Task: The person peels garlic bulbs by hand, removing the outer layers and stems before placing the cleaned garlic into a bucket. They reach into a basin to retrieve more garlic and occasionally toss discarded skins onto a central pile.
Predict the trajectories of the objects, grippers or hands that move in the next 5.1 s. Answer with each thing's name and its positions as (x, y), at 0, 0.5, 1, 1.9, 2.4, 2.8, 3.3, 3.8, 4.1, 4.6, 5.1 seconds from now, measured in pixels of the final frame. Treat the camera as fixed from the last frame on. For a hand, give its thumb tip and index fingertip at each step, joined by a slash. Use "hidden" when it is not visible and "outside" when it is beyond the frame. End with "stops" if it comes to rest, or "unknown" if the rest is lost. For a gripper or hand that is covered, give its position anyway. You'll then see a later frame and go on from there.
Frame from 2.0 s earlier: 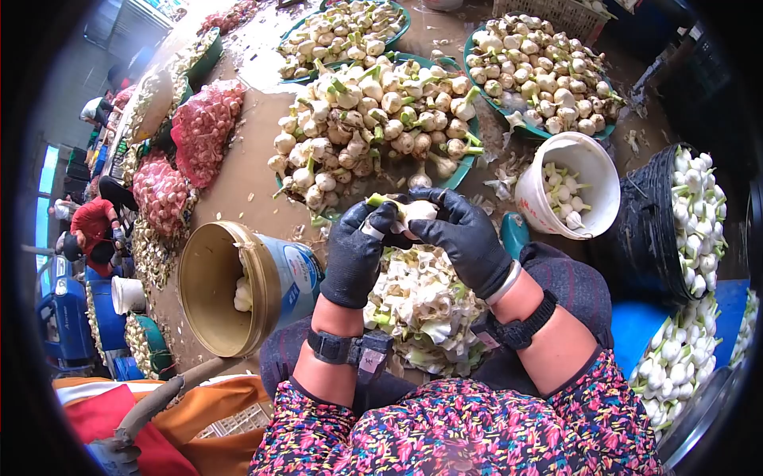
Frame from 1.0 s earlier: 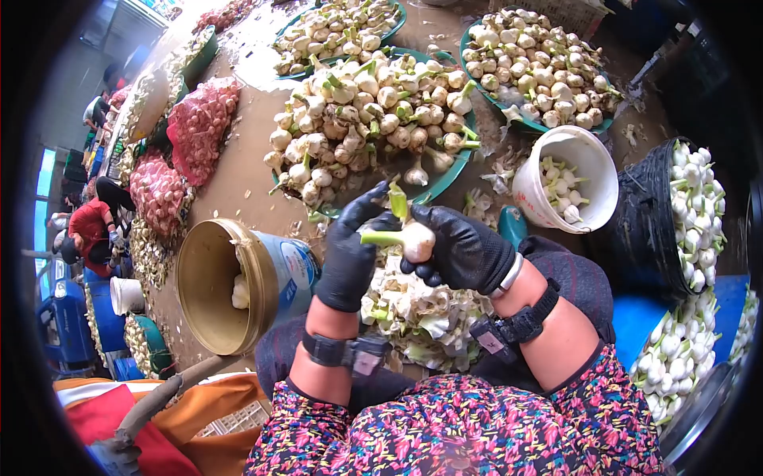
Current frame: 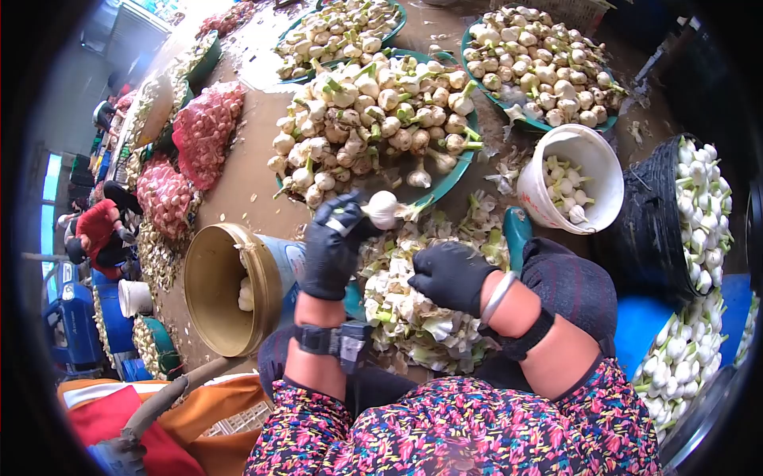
garlic bulb with long stem: (418, 176) (418, 176) (418, 192) (414, 209) (414, 211) (416, 220) (424, 210) (424, 205) (442, 221) (486, 175) (483, 179)
left hand: (347, 215)/(351, 199) (368, 194)/(376, 175) (418, 181)/(418, 182) (383, 212)/(397, 211) (399, 231)/(405, 207) (396, 230)/(399, 213) (398, 231)/(401, 209) (390, 229)/(397, 216) (408, 230)/(418, 212) (352, 216)/(359, 192) (378, 243)/(367, 219)
right hand: (413, 279)/(424, 273) (415, 266)/(407, 252) (428, 232)/(427, 217) (413, 229)/(416, 186) (405, 241)/(422, 185) (435, 202)/(419, 202) (426, 205)/(424, 190) (426, 212)/(418, 191) (453, 211)/(433, 206) (496, 178)/(472, 178) (500, 175)/(472, 180)

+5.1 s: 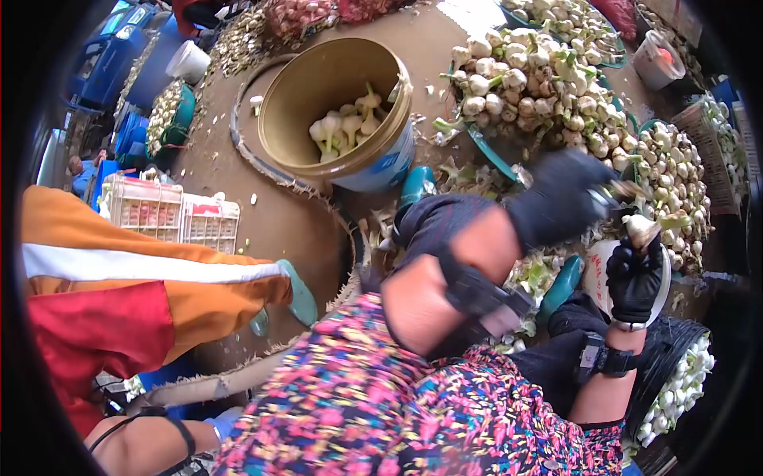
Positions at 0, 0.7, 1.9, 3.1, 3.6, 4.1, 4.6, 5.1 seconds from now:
garlic bulb with long stem: (641, 230) (635, 233) (605, 202) (627, 199) (587, 184) (591, 188) (597, 198) (570, 148)
worn gray hose: (340, 220) (291, 206) (307, 193) stops
left hand: (601, 205)/(598, 181) (361, 235)/(355, 227) (599, 181)/(602, 173) (570, 183)/(569, 169) (585, 205)/(591, 167) (593, 200)/(593, 176) (582, 185)/(592, 180) (554, 124)/(567, 125)
right hand: (655, 238)/(638, 224) (651, 242)/(637, 233) (601, 222)/(607, 178) (654, 215)/(655, 208) (613, 222)/(612, 215) (603, 218)/(594, 219) (624, 216)/(608, 217) (639, 238)/(627, 239)

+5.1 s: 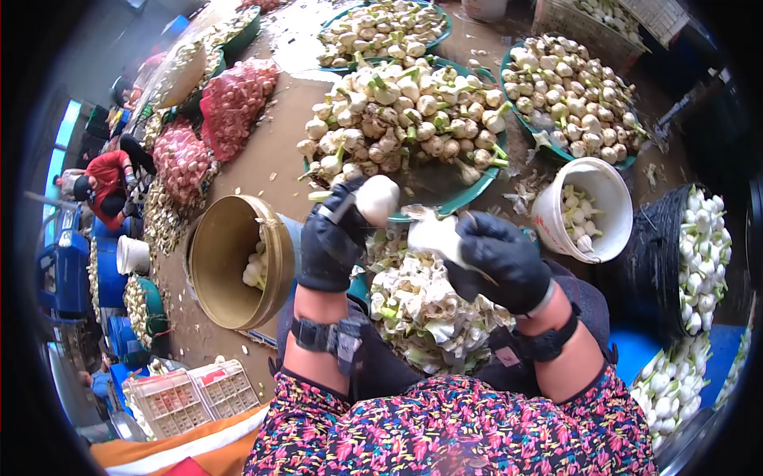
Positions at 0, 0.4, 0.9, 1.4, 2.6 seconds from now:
garlic bulb with long stem: (377, 199) (427, 200) (431, 213) (436, 205) hidden
left hand: (346, 195)/(362, 181) (395, 206)/(405, 192) (424, 239)/(427, 232) (431, 242)/(435, 232) (396, 152)/(382, 138)
right hand: (462, 245)/(452, 254) (432, 225)/(450, 224) (455, 214)/(457, 211) (448, 216)/(460, 212) (479, 218)/(472, 195)

